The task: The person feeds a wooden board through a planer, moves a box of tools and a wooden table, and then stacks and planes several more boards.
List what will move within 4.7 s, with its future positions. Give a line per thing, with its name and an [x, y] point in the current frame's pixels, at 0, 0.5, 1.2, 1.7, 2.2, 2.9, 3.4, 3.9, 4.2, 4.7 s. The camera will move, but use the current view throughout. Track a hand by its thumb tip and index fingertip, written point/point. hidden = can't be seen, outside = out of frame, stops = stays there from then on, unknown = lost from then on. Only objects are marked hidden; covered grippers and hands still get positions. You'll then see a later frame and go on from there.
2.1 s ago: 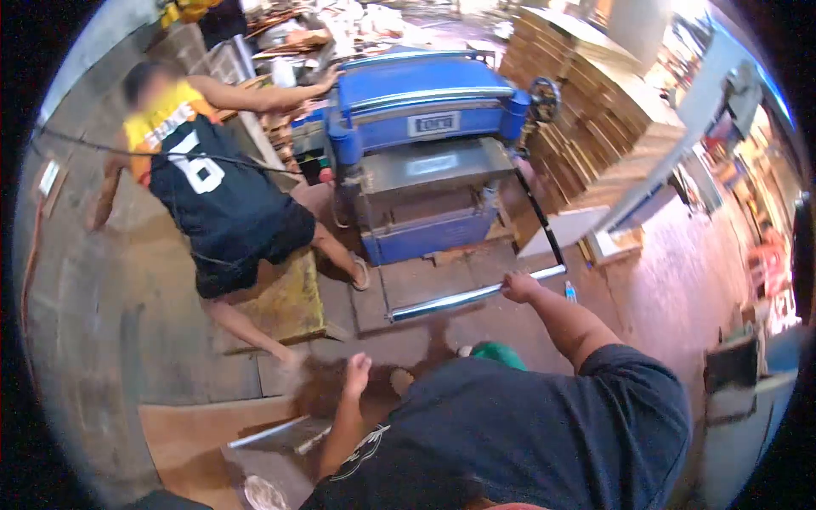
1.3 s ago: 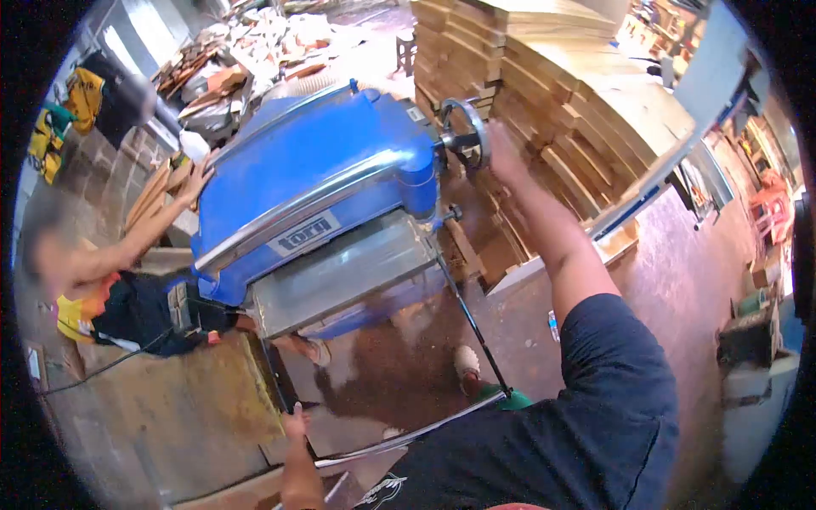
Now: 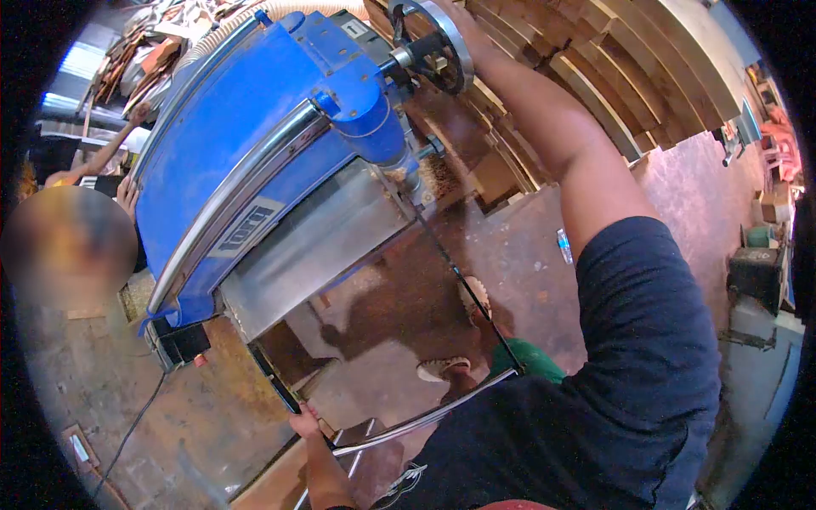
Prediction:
left hand: [301, 403]/[300, 404] [302, 403]/[303, 406] [298, 404]/[296, 409] [304, 398]/[304, 402] [306, 402]/[304, 401] [424, 433]/[393, 432] [417, 423]/[393, 424] [405, 431]/[391, 426] [392, 410]/[384, 398] [425, 393]/[415, 377]
right hand: [428, 32]/[416, 9] [482, 79]/[471, 70] [495, 237]/[493, 201] [498, 360]/[514, 329] [486, 334]/[506, 299] [455, 94]/[459, 70] [468, 84]/[453, 67] [520, 202]/[514, 175] [571, 299]/[572, 279] [616, 279]/[623, 257]

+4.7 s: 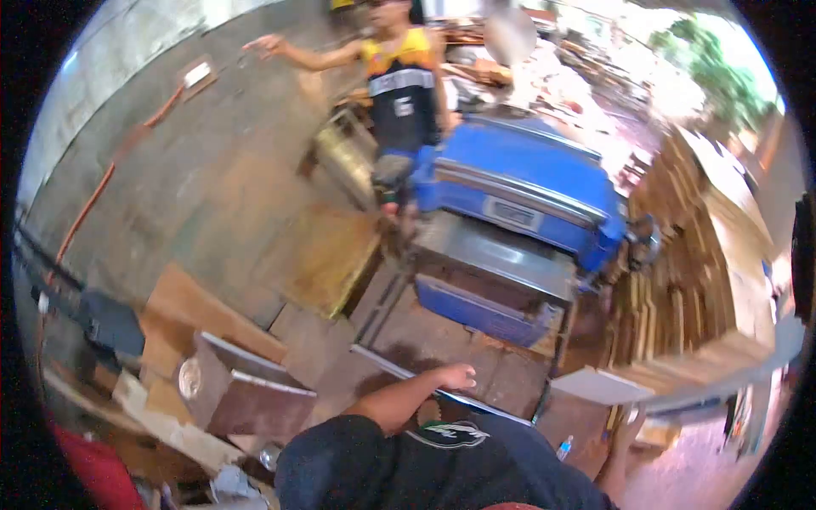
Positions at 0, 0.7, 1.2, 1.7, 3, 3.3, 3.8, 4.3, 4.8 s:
knotty wooden board: [746, 287] [762, 322] [761, 324] [724, 366] [493, 309] [494, 292] [492, 277] [486, 266] [481, 255]
left hand: [471, 383]/[471, 372] [694, 331]/[697, 318] [726, 286]/[719, 283] [701, 309]/[695, 301] [475, 320]/[480, 324] [463, 342]/[464, 338] [458, 306]/[457, 316] [396, 207]/[386, 204] [400, 212]/[389, 201]
right hand: [629, 407]/[639, 400] [771, 342]/[776, 344] [768, 353]/[767, 360] [724, 408]/[718, 401] [487, 372]/[479, 346] [486, 356]/[480, 330] [493, 348]/[486, 324] [495, 342]/[487, 319] [495, 341]/[488, 318]

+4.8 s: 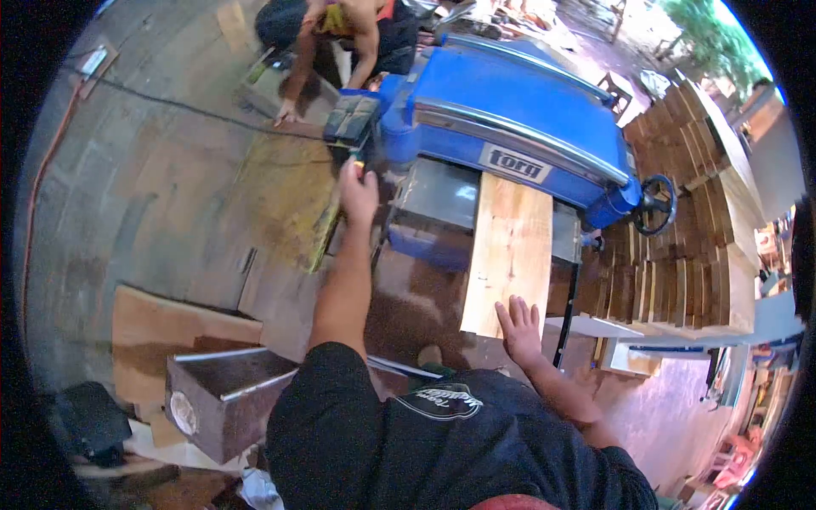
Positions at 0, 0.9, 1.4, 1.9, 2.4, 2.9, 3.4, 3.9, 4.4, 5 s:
left hand: [371, 174]/[355, 160] [377, 175]/[354, 154] [369, 308]/[354, 286] [365, 300]/[363, 286] [372, 292]/[363, 282] [303, 158]/[282, 147] [282, 141]/[264, 126] [376, 307]/[359, 296] stops

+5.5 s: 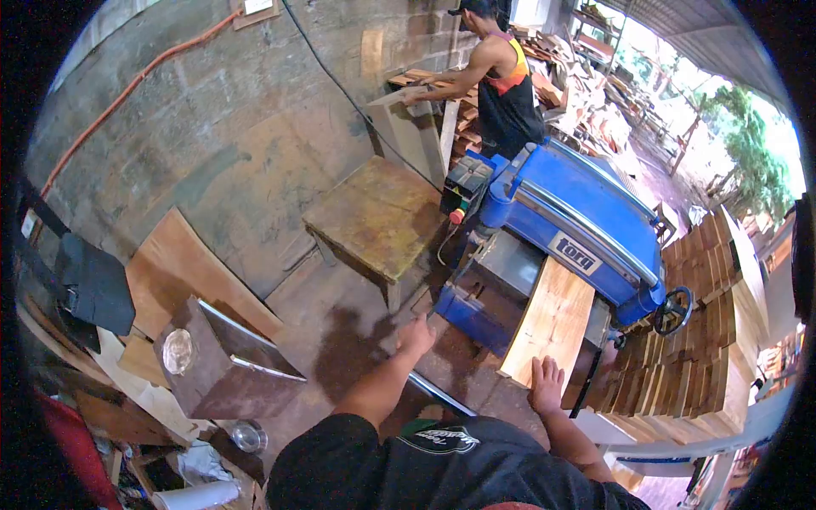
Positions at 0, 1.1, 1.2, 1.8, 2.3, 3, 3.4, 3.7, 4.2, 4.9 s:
knotty wooden board: [549, 323] [550, 323] [550, 322] [553, 326] [554, 327] [555, 332] [557, 333] [549, 348] [549, 355] [559, 321]
left hand: [434, 330]/[422, 315] [435, 329]/[422, 313] [435, 329]/[421, 313] [434, 329]/[422, 316] [432, 330]/[422, 317] [436, 327]/[429, 310] [521, 342]/[521, 342] [529, 331]/[530, 336] [539, 319]/[538, 322] [478, 392]/[474, 392]
right hand: [537, 386]/[538, 359] [538, 385]/[538, 358] [537, 385]/[538, 358] [539, 383]/[538, 358] [538, 384]/[538, 359] [536, 384]/[536, 358] [534, 385]/[540, 360] [526, 409]/[534, 382] [525, 416]/[535, 392] [542, 371]/[543, 349]

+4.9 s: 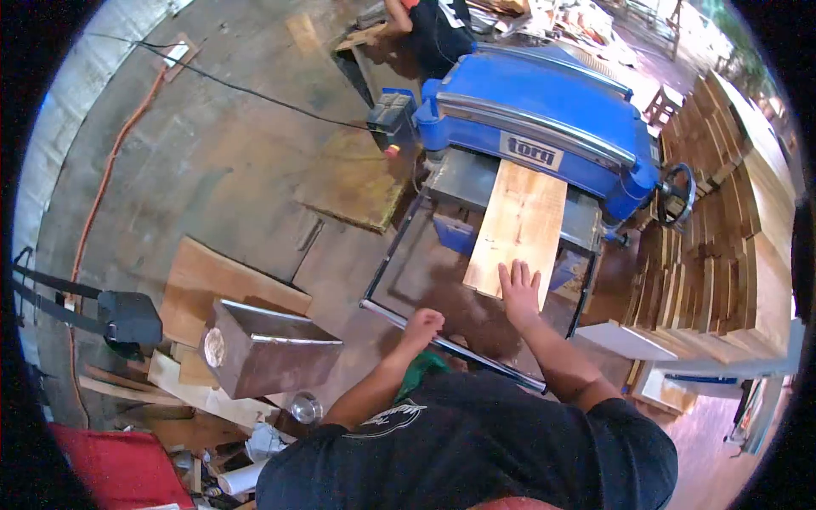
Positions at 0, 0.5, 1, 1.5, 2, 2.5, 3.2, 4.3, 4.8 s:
knotty wooden board: [519, 229] [465, 211] [466, 191] [492, 192] [501, 180] [508, 153] stops
left hand: [443, 321]/[443, 322] [404, 257]/[392, 240] [401, 253]/[397, 244] [399, 251]/[393, 241] [400, 250]/[391, 242] [399, 247]/[394, 243] stops
right hand: [511, 289]/[505, 264] [504, 287]/[496, 259] [503, 285]/[495, 254] [507, 275]/[501, 246] [514, 257]/[509, 231] [531, 282]/[547, 255] [572, 320]/[573, 314] stops

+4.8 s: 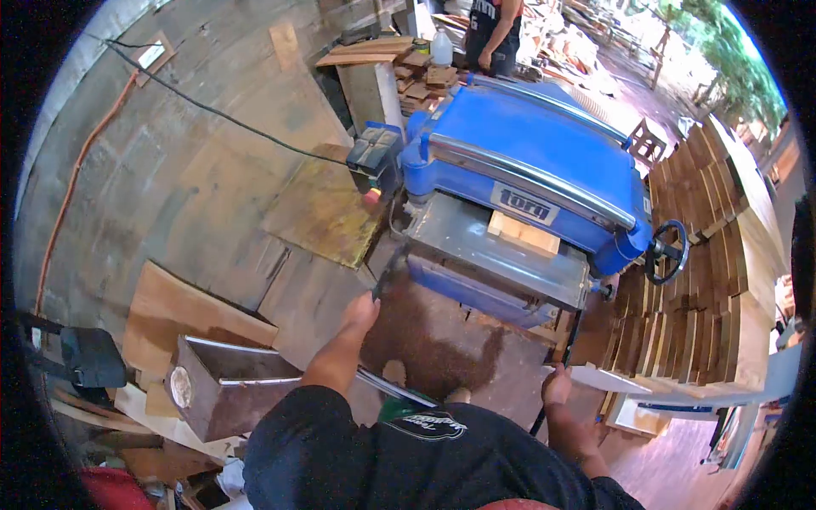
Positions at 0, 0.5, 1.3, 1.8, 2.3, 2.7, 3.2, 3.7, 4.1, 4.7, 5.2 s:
pale smooth wooden board: [756, 331] [756, 331] [756, 331] [756, 331] [756, 331] [756, 331] [756, 331] [756, 331] [754, 352] [747, 371] [623, 415]
left hand: [379, 302]/[372, 301] [377, 301]/[371, 300] [378, 301]/[370, 298] [377, 300]/[370, 298] [377, 300]/[370, 298] [377, 301]/[370, 297] [378, 300]/[371, 301] [378, 296]/[370, 289] [370, 295]/[362, 286] [407, 287]/[402, 271] [620, 383]/[614, 380]
right hand: [554, 375]/[556, 364] [554, 375]/[555, 365] [555, 373]/[554, 368] [555, 370]/[555, 368] [557, 373]/[553, 367] [558, 373]/[555, 366] [550, 379]/[553, 372] [603, 368]/[621, 352] [731, 366]/[743, 368] [725, 415]/[723, 413] [554, 496]/[579, 480]

